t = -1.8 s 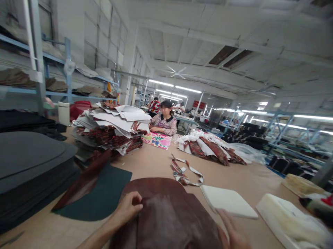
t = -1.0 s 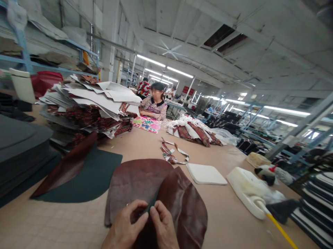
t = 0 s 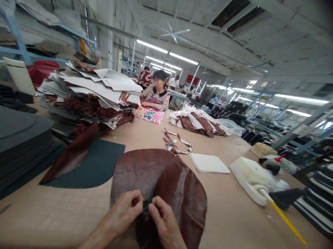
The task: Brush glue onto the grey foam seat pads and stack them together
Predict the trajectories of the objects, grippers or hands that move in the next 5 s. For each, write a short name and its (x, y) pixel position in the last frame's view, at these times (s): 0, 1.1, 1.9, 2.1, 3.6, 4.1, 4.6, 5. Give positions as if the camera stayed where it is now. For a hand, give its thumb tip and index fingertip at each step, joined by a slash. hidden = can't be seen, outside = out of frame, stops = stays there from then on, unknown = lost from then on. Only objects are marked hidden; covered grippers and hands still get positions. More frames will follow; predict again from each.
brown leather panel with dark green backing: (180, 197) (196, 225) (203, 213) (197, 201) (162, 223) (135, 201) (154, 193) (187, 159)
grey foam seat pad: hidden (144, 208) (175, 212) (156, 194) (115, 198) (88, 229) (114, 214) (128, 209)
left hand: (145, 202)/(142, 211) (134, 184)/(142, 183) (167, 223)/(187, 200) (145, 188)/(164, 170) (133, 222)/(147, 215) outside/(155, 227) (160, 241)/(168, 220) (157, 247)/(169, 221)

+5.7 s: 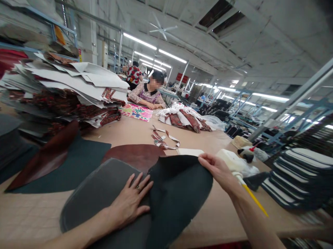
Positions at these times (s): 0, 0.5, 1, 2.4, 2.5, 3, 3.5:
brown leather panel with dark green backing: (180, 194) (173, 202) (167, 193) (177, 219) (177, 216) (174, 216) (174, 220)
left hand: (149, 202)/(153, 180) (142, 190)/(147, 176) (145, 189)/(151, 172) (155, 197)/(161, 182) (155, 194)/(160, 183) (158, 182)/(164, 175) (160, 183)/(166, 176)
right hand: (200, 158)/(200, 161) (197, 182)/(194, 178) (159, 170)/(160, 174) (195, 197)/(197, 208) (190, 191)/(191, 202) (166, 177)/(170, 182) (171, 181)/(173, 187)

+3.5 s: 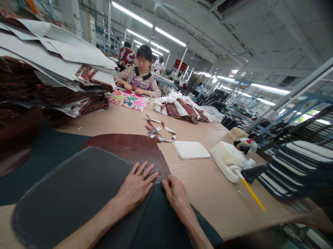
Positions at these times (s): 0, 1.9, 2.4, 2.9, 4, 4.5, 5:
brown leather panel with dark green backing: (166, 225) hidden hidden outside (118, 160) (119, 165) (106, 170)
grey foam seat pad: (83, 197) (83, 197) (83, 197) (83, 197) (78, 221) (158, 190) (216, 169)
left hand: (151, 184)/(159, 175) (145, 216)/(148, 194) (133, 206)/(141, 181) unknown

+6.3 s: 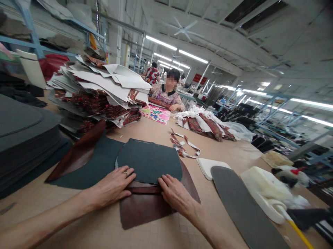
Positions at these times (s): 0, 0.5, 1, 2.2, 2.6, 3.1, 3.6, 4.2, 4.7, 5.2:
brown leather panel with dark green backing: (150, 162) (155, 173) (159, 176) (211, 204) (211, 204) (211, 204) (202, 194) (144, 212) (138, 200) (137, 194)
stack of foam pads faced with brown leather: (150, 197) (156, 206) (162, 209) (154, 179) (158, 178) (142, 195) outside stops
left hand: (127, 192)/(136, 177) (139, 217)/(145, 193) (137, 212)/(150, 204) (132, 205)/(148, 195) (123, 152)/(151, 143) (128, 161)/(137, 156) (138, 200)/(149, 185) (126, 159)/(140, 169) (111, 186)/(115, 159) unknown
right hand: (164, 191)/(158, 179) (180, 200)/(171, 194) (173, 203)/(171, 193) (165, 221)/(158, 191) (194, 174)/(185, 168) (192, 176)/(188, 165) (205, 197)/(207, 203) (157, 172)/(156, 158) (181, 188)/(183, 179) (157, 218)/(154, 202)

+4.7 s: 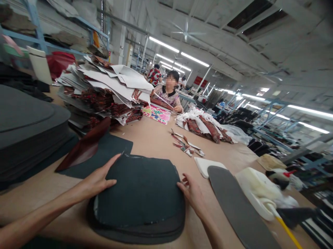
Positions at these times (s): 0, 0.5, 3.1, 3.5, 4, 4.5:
brown leather panel with dark green backing: (140, 190) (141, 184) (136, 188) (136, 190) (138, 194) (158, 192)
stack of foam pads faced with brown leather: (138, 232) (138, 232) (120, 232) (122, 233) (131, 235) (148, 231)
right hand: (180, 183)/(182, 176) (157, 207)/(155, 193) (156, 223)/(150, 220) (157, 223)/(150, 225) (177, 216)/(180, 200) (196, 212)/(194, 200)

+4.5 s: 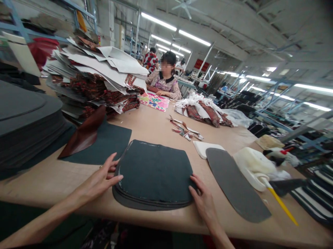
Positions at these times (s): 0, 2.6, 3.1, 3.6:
brown leather panel with dark green backing: (155, 172) (170, 155) stops
grey foam seat pad: (235, 183) hidden (240, 175) (221, 173)
stack of foam pads faced with brown leather: (150, 205) (187, 175) (187, 175) hidden

